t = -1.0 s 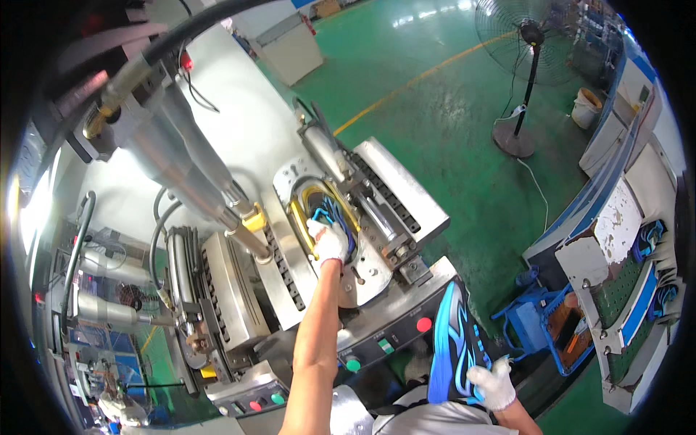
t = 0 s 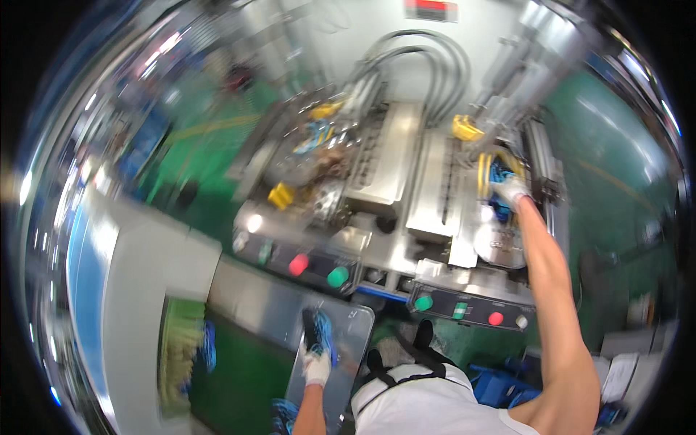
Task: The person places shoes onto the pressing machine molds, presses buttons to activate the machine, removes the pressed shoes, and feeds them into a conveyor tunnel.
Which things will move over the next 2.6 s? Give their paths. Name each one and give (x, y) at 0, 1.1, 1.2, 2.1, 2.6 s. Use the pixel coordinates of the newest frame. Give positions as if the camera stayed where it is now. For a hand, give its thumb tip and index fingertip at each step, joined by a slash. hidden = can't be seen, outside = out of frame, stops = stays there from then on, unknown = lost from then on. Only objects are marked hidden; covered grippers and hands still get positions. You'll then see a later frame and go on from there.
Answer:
black and blue sneaker: (500, 187) (521, 166) stops
black and blue sneaker: (284, 417) hidden hidden (416, 298) (416, 279)
left hand: (326, 351)/(302, 344) (223, 344)/(231, 335) (254, 353)/(250, 343) (307, 278)/(291, 254) (292, 249)/(281, 223)
right hand: (491, 185)/(501, 185) (385, 361)/(400, 339) (353, 363)/(361, 335) (447, 328)/(430, 286) (439, 313)/(425, 275)

